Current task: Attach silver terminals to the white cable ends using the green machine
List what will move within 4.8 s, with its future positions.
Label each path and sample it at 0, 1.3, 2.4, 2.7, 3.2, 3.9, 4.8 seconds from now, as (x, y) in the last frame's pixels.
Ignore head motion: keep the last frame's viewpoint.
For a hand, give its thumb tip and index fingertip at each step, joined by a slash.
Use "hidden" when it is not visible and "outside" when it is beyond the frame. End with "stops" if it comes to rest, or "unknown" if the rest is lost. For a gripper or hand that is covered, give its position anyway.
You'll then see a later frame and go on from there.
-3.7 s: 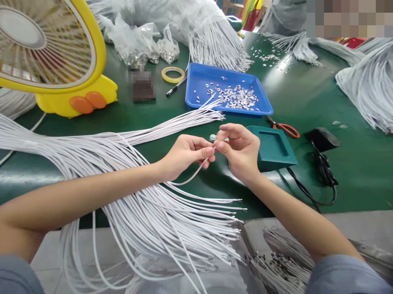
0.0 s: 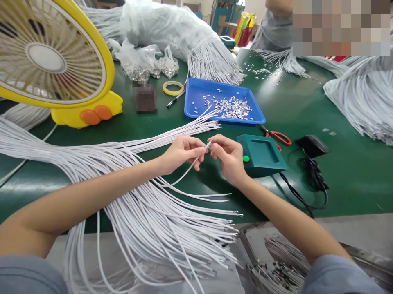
left hand: (212, 150)/(206, 153) (210, 160)/(200, 157) (216, 157)/(204, 163) (215, 159)/(207, 160) (215, 160)/(206, 158) (213, 157)/(205, 157) (210, 157)/(206, 158)
right hand: (210, 145)/(207, 143) (206, 148)/(205, 152) (204, 151)/(205, 153) (213, 143)/(214, 147) (209, 147)/(213, 139) (208, 148)/(210, 137) (206, 150)/(209, 139)

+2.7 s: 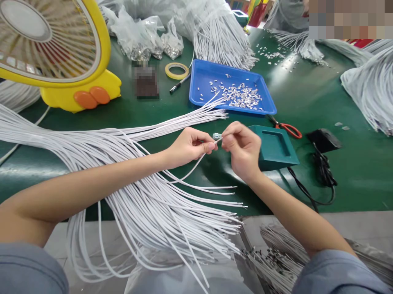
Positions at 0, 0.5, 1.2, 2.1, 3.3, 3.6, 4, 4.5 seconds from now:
right hand: (225, 133)/(225, 138) (220, 137)/(224, 128) (217, 139)/(221, 126) (214, 140)/(219, 128) (217, 143)/(222, 131) (224, 139)/(225, 130) (217, 140)/(221, 127) (215, 140)/(222, 127)

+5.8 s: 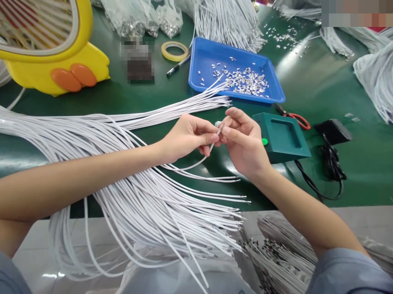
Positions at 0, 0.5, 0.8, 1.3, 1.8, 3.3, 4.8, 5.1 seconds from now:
white cable: (200, 162) (201, 162) (201, 162) (202, 162) (200, 159) (200, 162) (189, 147) (196, 157)
left hand: (232, 141)/(221, 142) (232, 136)/(221, 140) (232, 142)/(221, 143) (229, 139)/(220, 142) (230, 133)/(220, 138) (234, 146)/(221, 141) (214, 130)/(212, 136) (221, 122)/(216, 128)
right hand: (220, 129)/(225, 113) (223, 125)/(227, 109) (220, 126)/(228, 111) (220, 126)/(227, 109) (233, 116)/(233, 108) (220, 126)/(230, 116) (219, 133)/(223, 123) (226, 121)/(229, 107)

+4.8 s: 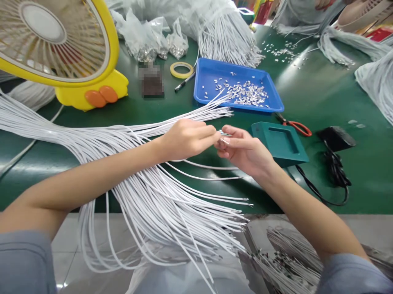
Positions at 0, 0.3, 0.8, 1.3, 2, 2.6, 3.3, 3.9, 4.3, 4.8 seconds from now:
green terminal machine: (279, 144) (279, 144) (279, 144) (279, 144) (281, 145) (277, 143) (263, 145) (281, 142) stops
white cable: (195, 153) (201, 161) (205, 162) (198, 157) (200, 159) (201, 160) (199, 160) (201, 156) (203, 159) (205, 161)
left hand: (216, 138)/(215, 143) (222, 131)/(218, 136) (224, 139)/(221, 145) (214, 130)/(214, 134) (211, 138)/(217, 129) (216, 141)/(216, 132) (214, 141)/(215, 132) (223, 137)/(217, 135) (224, 138)/(218, 142) (228, 141)/(219, 146)
right hand: (220, 140)/(224, 132) (226, 131)/(228, 119) (224, 132)/(219, 137) (219, 133)/(212, 137) (236, 139)/(237, 136) (237, 140)/(238, 142) (246, 124)/(240, 119) (228, 125)/(223, 119) (223, 130)/(220, 122) (224, 132)/(220, 123)

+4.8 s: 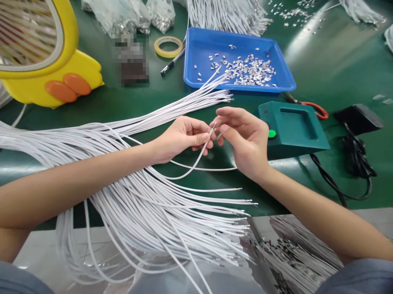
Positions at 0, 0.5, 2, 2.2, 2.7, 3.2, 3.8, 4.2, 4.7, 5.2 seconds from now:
white cable: (196, 163) (195, 161) (197, 162) (196, 163) (203, 189) (177, 105) (182, 95) hidden hidden hidden
white cable: hidden hidden hidden hidden hidden hidden hidden hidden (193, 153) (189, 170)
left hand: (223, 136)/(214, 141) (223, 144)/(211, 138) (224, 139)/(213, 143) (224, 141)/(215, 144) (207, 186)/(207, 189) (165, 129)/(164, 132) (178, 100)/(174, 108) unknown
right hand: (219, 124)/(213, 112) (214, 127)/(217, 113) (210, 136)/(219, 108) (215, 128)/(222, 107) (239, 113)/(228, 110) (183, 199)/(181, 195) (188, 202)/(176, 196) (189, 214)/(184, 219) (189, 195)/(177, 202) (222, 136)/(220, 100)

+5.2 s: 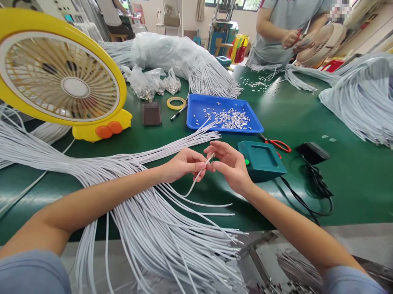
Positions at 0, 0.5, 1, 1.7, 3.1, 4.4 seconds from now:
white cable: (193, 185) (187, 187) (186, 184) (183, 182) (196, 187) (195, 187)
left hand: (210, 165)/(211, 171) (212, 172)/(208, 180) (206, 164)/(206, 172) (207, 166)/(207, 175) (212, 170)/(208, 172) (215, 174)/(201, 171)
right hand: (211, 163)/(209, 143) (209, 169)/(210, 172) (217, 158)/(216, 142) (212, 164)/(211, 167) (206, 162)/(208, 164) (212, 156)/(208, 155)

